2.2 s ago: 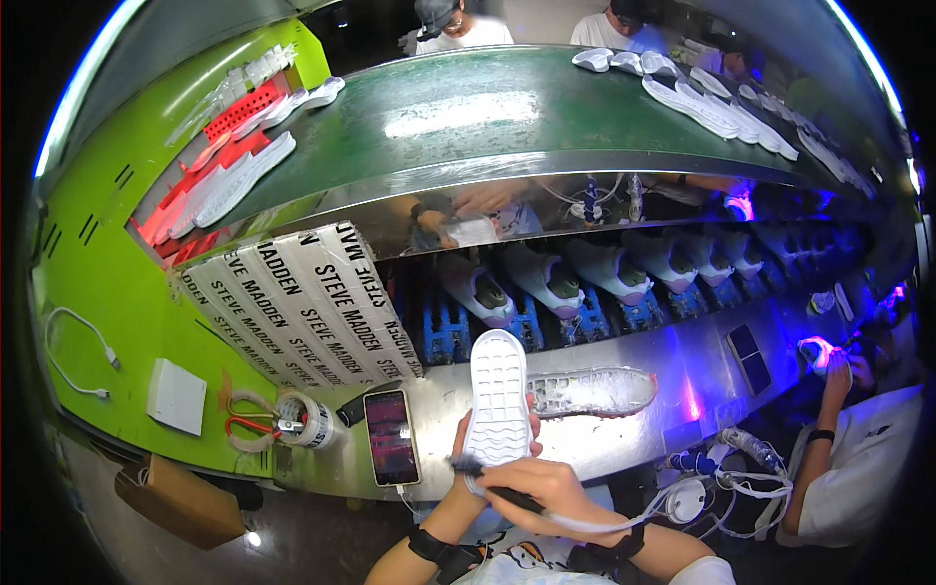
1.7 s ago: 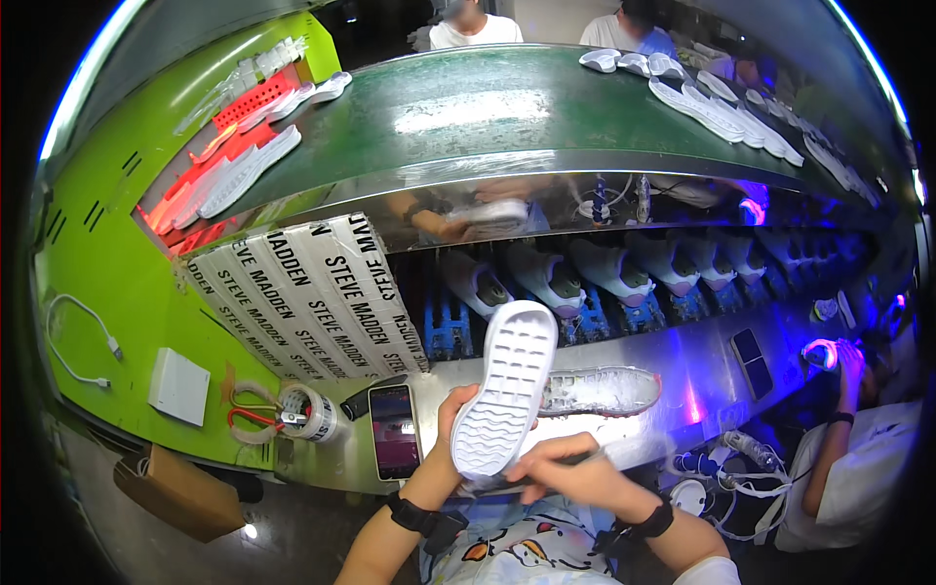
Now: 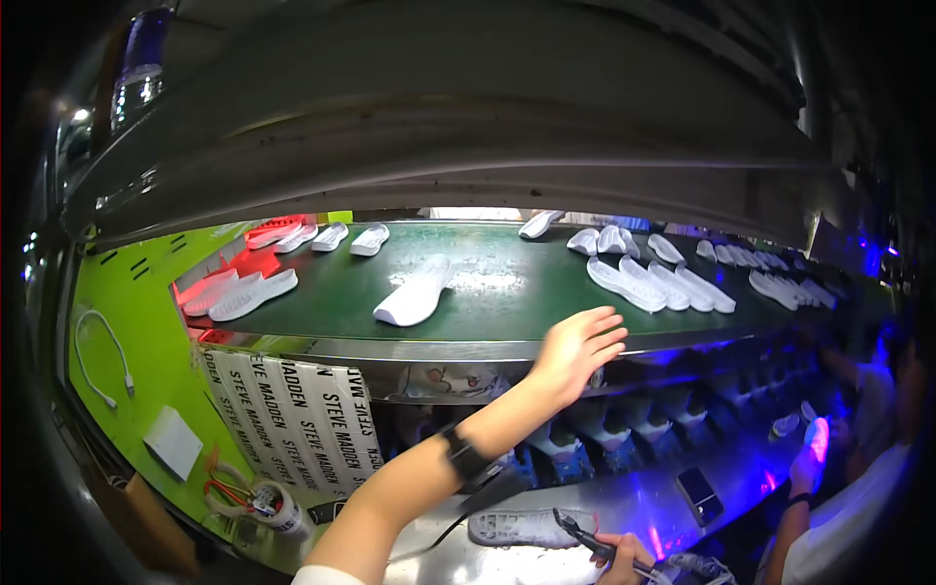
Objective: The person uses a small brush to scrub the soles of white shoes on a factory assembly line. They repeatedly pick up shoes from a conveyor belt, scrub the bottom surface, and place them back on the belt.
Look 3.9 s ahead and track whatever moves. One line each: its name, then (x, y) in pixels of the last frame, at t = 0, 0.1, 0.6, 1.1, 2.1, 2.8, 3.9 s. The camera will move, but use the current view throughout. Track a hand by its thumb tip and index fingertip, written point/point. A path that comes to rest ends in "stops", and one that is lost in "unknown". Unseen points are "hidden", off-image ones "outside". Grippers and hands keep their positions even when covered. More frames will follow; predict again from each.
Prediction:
small black brush with hose: (588, 540) (604, 532) (585, 526) outside outside (474, 556) outside
white shoe sole: (624, 285) (624, 285) (588, 297) (438, 518) (485, 569) (458, 547) (491, 560)
left hand: (557, 321)/(573, 312) (621, 309)/(610, 285) (578, 289)/(573, 286) (410, 515)/(448, 507) (463, 549)/(483, 558) (430, 539)/(471, 531) (465, 555)/(492, 543)
right hand: (618, 537)/(591, 537) (614, 540)/(595, 536) (586, 543)/(588, 530) (504, 581)/(498, 568) outside (469, 570)/(465, 554) outside

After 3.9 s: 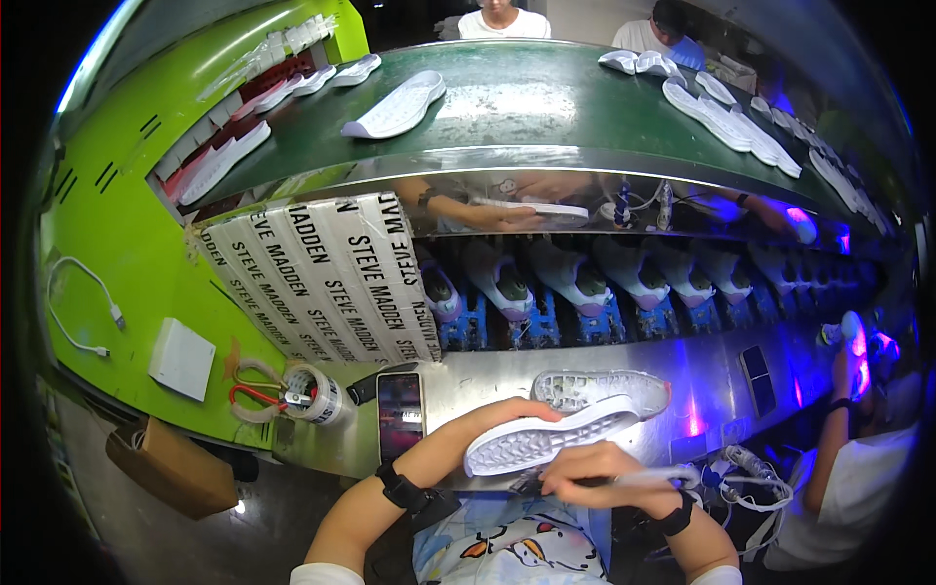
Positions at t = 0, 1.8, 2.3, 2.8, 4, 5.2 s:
small black brush with hose: (567, 481) (714, 430) (663, 423) (567, 455) (580, 461) (577, 511)
white shoe sole: (550, 436) (438, 66) stops
white shoe sole: (705, 116) (702, 116) (516, 308) (529, 425) (529, 427) (583, 443)
left hand: (520, 430)/(551, 413) (724, 117)/(706, 103) (477, 319)/(510, 276) (491, 419)/(528, 410) (499, 422)/(549, 408) (562, 420)/(586, 430)
right hand: (554, 482)/(545, 479) (714, 444)/(708, 427) (663, 441)/(665, 413) (550, 461)/(549, 440) (568, 473)/(560, 453) (564, 517)/(558, 509)

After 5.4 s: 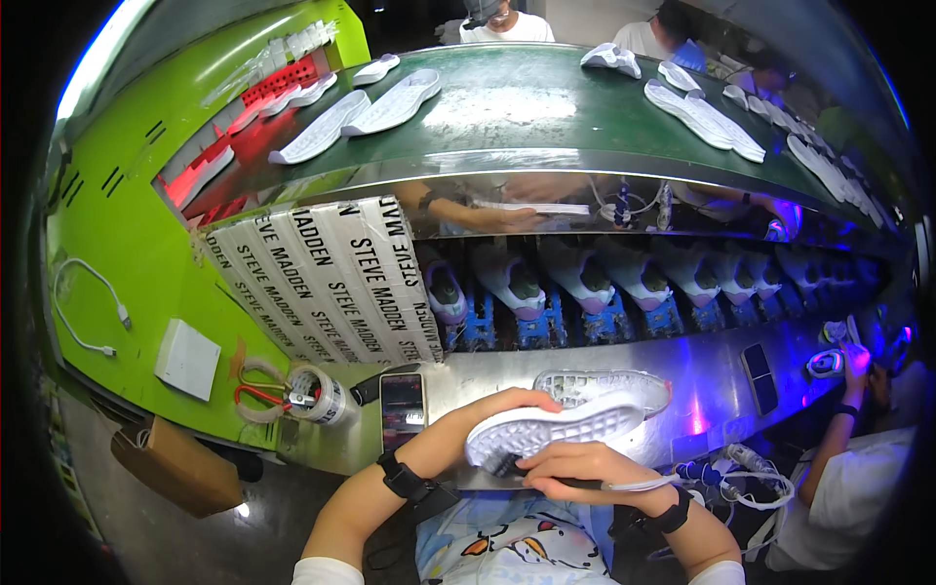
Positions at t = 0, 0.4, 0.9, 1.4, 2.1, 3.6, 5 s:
small black brush with hose: (544, 474) (613, 446) (678, 444) (693, 401) (616, 463) (588, 463) (608, 484)
white shoe sole: (556, 429) (539, 434) (582, 218) (441, 84) stops
white shoe sole: (687, 114) (687, 114) (687, 114) (675, 102) (528, 402) (543, 410) (597, 437)
left hand: (532, 418)/(551, 415) (541, 412)/(549, 420) (558, 218)/(607, 217) (721, 145)/(714, 130) (497, 414)/(532, 383) (522, 399)/(566, 385) (563, 438)/(593, 418)
right hand: (545, 485)/(537, 477) (613, 442)/(606, 445) (700, 450)/(689, 435) (704, 434)/(700, 411) (608, 480)/(602, 456) (582, 473)/(573, 456) (597, 489)/(587, 490)

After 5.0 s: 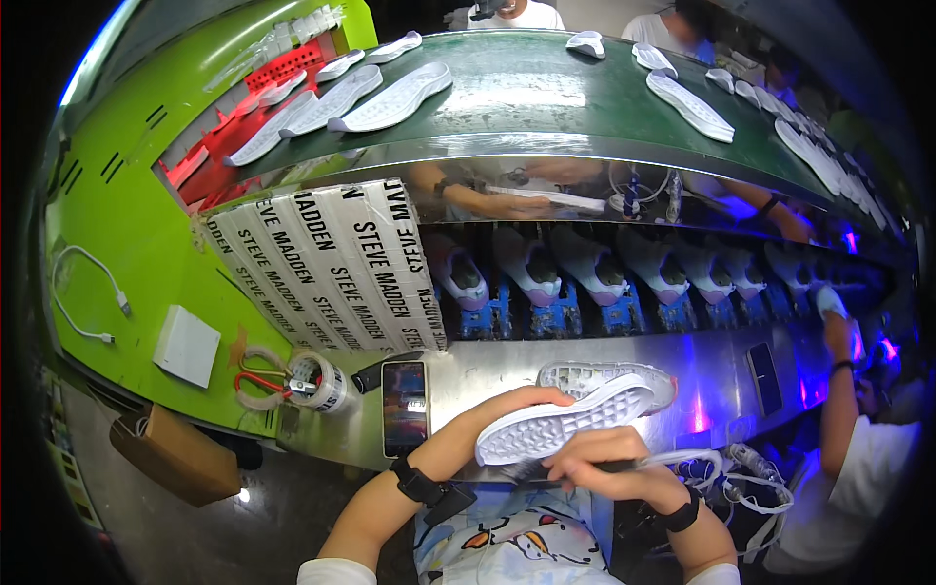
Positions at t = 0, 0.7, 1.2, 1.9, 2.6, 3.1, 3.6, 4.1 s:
small black brush with hose: (578, 468) (615, 409) (668, 436) (682, 424) (549, 450) (532, 488) (607, 455) (563, 455)
white shoe sole: (563, 421) (545, 406) (436, 88) stops
white shoe sole: (690, 107) (690, 107) (690, 107) (628, 116) (516, 414) (552, 420) (558, 428) (521, 404)
left hand: (532, 421)/(563, 404) (525, 391)/(569, 392) (587, 141)/(630, 135) (605, 107)/(582, 81) (474, 408)/(515, 402) (523, 399)/(553, 407) (514, 394)/(561, 396) (496, 396)/(545, 379)
right hand: (566, 473)/(557, 473) (607, 412)/(601, 401) (715, 437)/(675, 425) (676, 441)/(682, 413) (532, 451)/(529, 433) (528, 507)/(507, 492) (609, 470)/(602, 446) (549, 452)/(545, 438)

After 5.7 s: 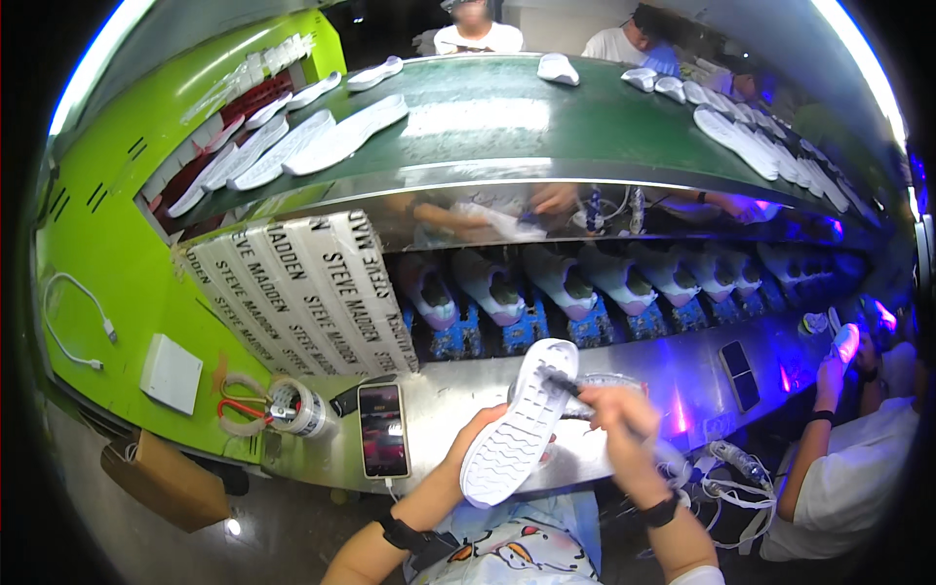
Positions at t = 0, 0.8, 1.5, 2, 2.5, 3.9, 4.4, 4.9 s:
small black brush with hose: (588, 396) (652, 420) (604, 416) (600, 414) (599, 416) (602, 419) stops
white shoe sole: (519, 423) (427, 120) (397, 121) (311, 169) stops
left hand: (506, 408)/(542, 411) (445, 156)/(376, 101) (407, 114)/(426, 88) (465, 110)/(450, 118) (455, 123)/(444, 131) (454, 119)/(444, 126) (453, 117)/(444, 125) (456, 111)/(441, 124)
right hand: (604, 399)/(587, 403) (674, 437)/(652, 425) (616, 424)/(599, 417) stops

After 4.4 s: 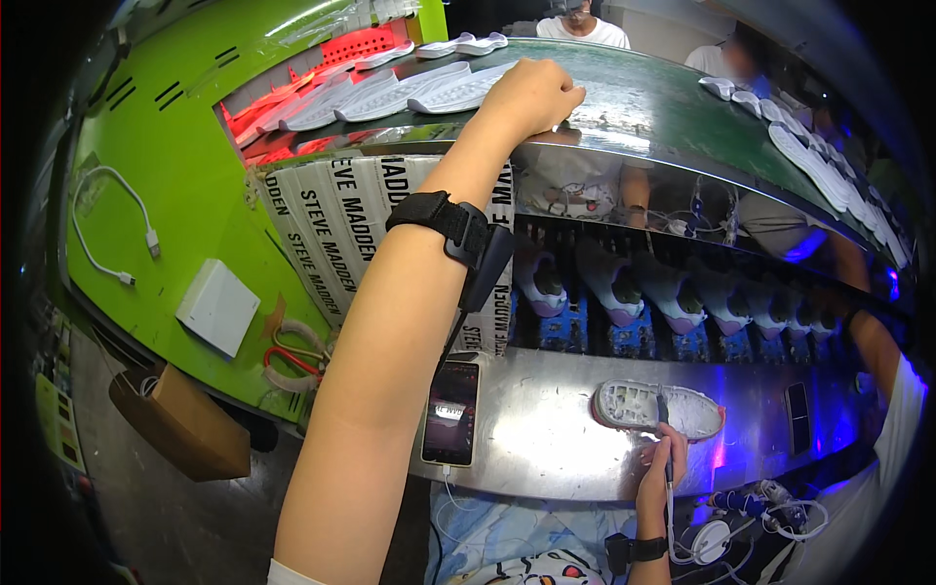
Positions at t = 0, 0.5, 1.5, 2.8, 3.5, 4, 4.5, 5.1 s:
small black brush with hose: (665, 430) (669, 430) (671, 433) (674, 437) (678, 441) (681, 443) stops
left hand: (578, 95)/(564, 102) (582, 90)/(561, 101) (555, 78)/(563, 74) (544, 91)/(570, 82) (552, 91)/(570, 92) (565, 92)/(576, 96) (556, 84)/(583, 77) (578, 60)/(586, 55)
right hand: (668, 438)/(661, 427) (670, 439)/(663, 427) (674, 442)/(666, 429) (676, 446)/(671, 433) (680, 449)/(673, 436) (682, 452)/(676, 438) stops

